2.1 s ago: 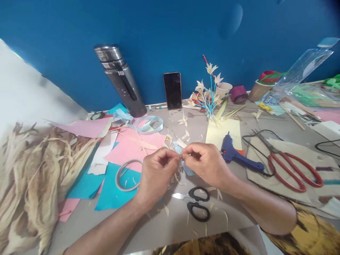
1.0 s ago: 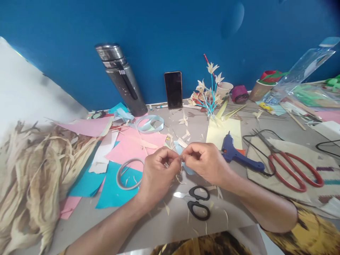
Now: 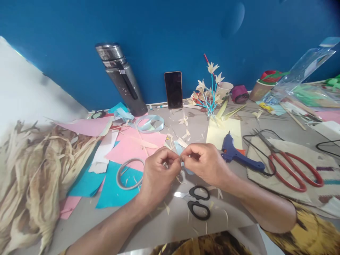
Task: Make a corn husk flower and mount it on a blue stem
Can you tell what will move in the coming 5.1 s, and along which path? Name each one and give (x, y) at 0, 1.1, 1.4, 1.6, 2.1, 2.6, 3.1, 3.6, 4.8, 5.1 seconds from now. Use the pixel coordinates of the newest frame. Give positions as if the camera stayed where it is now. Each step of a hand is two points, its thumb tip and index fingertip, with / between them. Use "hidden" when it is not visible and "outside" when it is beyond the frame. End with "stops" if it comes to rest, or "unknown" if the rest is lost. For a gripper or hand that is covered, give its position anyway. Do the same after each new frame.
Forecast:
small piece of double-sided tape: (181, 157) (180, 158) (180, 156) (179, 156) (182, 155) (183, 157) (181, 156) (179, 154) (165, 143) (163, 141)
white tape backing strip: hidden hidden hidden hidden hidden hidden (182, 154) (182, 153) (184, 142) (183, 147)
left hand: (176, 160)/(178, 166) (175, 162)/(177, 168) (176, 158)/(179, 163) (175, 158)/(178, 163) (177, 158)/(180, 162) (179, 159)/(181, 164) (176, 157)/(178, 159) (176, 152)/(174, 157) (162, 144)/(159, 147) (158, 142)/(155, 146)
right hand: (186, 160)/(184, 164) (185, 159)/(183, 164) (186, 157)/(183, 161) (185, 157)/(182, 162) (187, 157)/(185, 161) (187, 157)/(187, 162) (187, 153)/(185, 159) (188, 154)/(186, 159) (192, 143)/(192, 148) (182, 161)/(188, 173)

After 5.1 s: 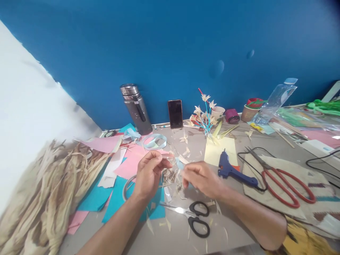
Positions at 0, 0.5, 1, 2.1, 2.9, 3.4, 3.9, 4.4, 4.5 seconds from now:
small piece of double-sided tape: (167, 156) (171, 161) (178, 160) (193, 150) (228, 151) (219, 159) (198, 162) stops
left hand: (163, 157)/(161, 161) (165, 159)/(167, 166) (174, 166)/(178, 172) (170, 161)/(172, 164) (209, 169)/(209, 175) (189, 159)/(184, 160) (182, 162)/(177, 160) (191, 167)/(187, 165) (191, 167)/(190, 164)
right hand: (183, 174)/(188, 185) (184, 160)/(175, 170) (184, 163)/(178, 164) (195, 150)/(196, 153) (232, 152)/(228, 155) (223, 161)/(221, 165) (207, 167)/(208, 170) (205, 168)/(204, 172) (205, 170)/(204, 172)

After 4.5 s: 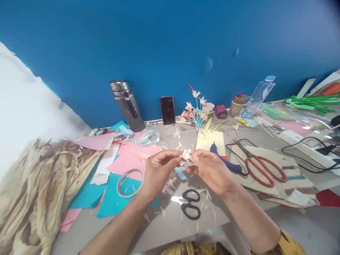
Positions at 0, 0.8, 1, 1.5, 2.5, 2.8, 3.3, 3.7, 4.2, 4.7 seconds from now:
corn husk flower: (185, 155) (173, 152) (172, 153) (179, 150) (179, 152) (179, 152) (179, 151) (185, 148) (187, 149) (187, 149)
small piece of double-sided tape: (188, 153) (189, 154) (186, 155) (182, 155) hidden hidden hidden hidden hidden hidden
left hand: (182, 158)/(181, 156) (178, 157)/(177, 161) (178, 159)/(176, 162) (179, 158)/(175, 162) (176, 158)/(175, 162) (176, 157)/(175, 162) (174, 158)/(178, 157) (177, 162)/(182, 153) (176, 162)/(186, 152) (179, 161)/(187, 156)
right hand: (193, 159)/(193, 162) (192, 155)/(191, 159) (187, 155)/(186, 159) (184, 157)/(183, 160) (179, 157)/(179, 162) (182, 157)/(179, 164) (180, 164)/(175, 159) (183, 160)/(184, 157) (185, 156)/(187, 156) (184, 156)/(188, 158)

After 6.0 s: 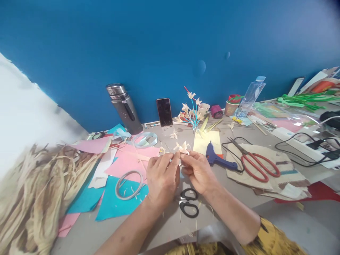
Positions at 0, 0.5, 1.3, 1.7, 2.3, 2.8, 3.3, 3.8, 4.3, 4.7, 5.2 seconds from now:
corn husk flower: (183, 149) (184, 149) (181, 150) (179, 151) (177, 150) (174, 149) (168, 148) (176, 153) (179, 159) (180, 159) (188, 166)
left hand: (174, 160)/(181, 153) (176, 165)/(185, 155) (175, 158)/(178, 157) (173, 158)/(174, 159) (174, 155)/(175, 155) (169, 157)/(171, 156) (169, 153)/(167, 158) (175, 162)/(172, 165) (177, 165)/(175, 171) (178, 166)/(174, 171) (181, 176)/(177, 181)
right hand: (179, 156)/(184, 160) (182, 155)/(185, 162) (179, 156)/(186, 163) (176, 157)/(180, 163) (180, 160)/(179, 161) (177, 165)/(175, 159) (179, 160)/(177, 160) (184, 157)/(182, 160) (189, 156)/(186, 159) (188, 160)/(189, 164) (185, 167)/(189, 169)

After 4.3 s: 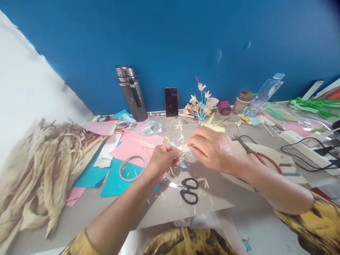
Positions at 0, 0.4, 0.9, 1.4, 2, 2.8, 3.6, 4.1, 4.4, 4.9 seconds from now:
corn husk flower: (184, 149) (185, 149) (192, 156) (200, 164) (181, 140) (182, 140) (187, 135) (184, 134) (183, 133) (177, 131)
left hand: (182, 154)/(179, 159) (183, 155)/(178, 160) (184, 165)/(181, 169) (193, 160)/(198, 167) (184, 147)/(182, 150) (173, 145)/(178, 143) (178, 152)/(188, 137) (179, 152)/(189, 139) (177, 149)/(187, 140) (175, 141)/(177, 137)
right hand: (196, 146)/(191, 150) (194, 151)/(193, 155) (189, 157)/(192, 160) (197, 158)/(199, 157) (186, 147)/(186, 149) (180, 152)/(173, 149) (187, 144)/(180, 144) (185, 141)/(179, 142) (180, 139)/(180, 143) (177, 130)/(179, 136)

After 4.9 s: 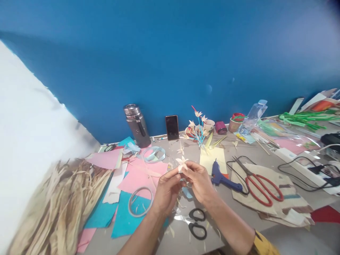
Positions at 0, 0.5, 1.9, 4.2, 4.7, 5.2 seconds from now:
corn husk flower: (182, 164) (183, 164) (191, 179) (160, 159) (154, 160) (158, 159)
left hand: (180, 175)/(182, 169) (180, 173)/(178, 166) (193, 187)/(193, 183) (166, 164)/(163, 165) (161, 163)/(158, 163) (163, 163)/(162, 163)
right hand: (182, 166)/(184, 168) (181, 170)/(177, 173) (191, 188)/(194, 189) unknown

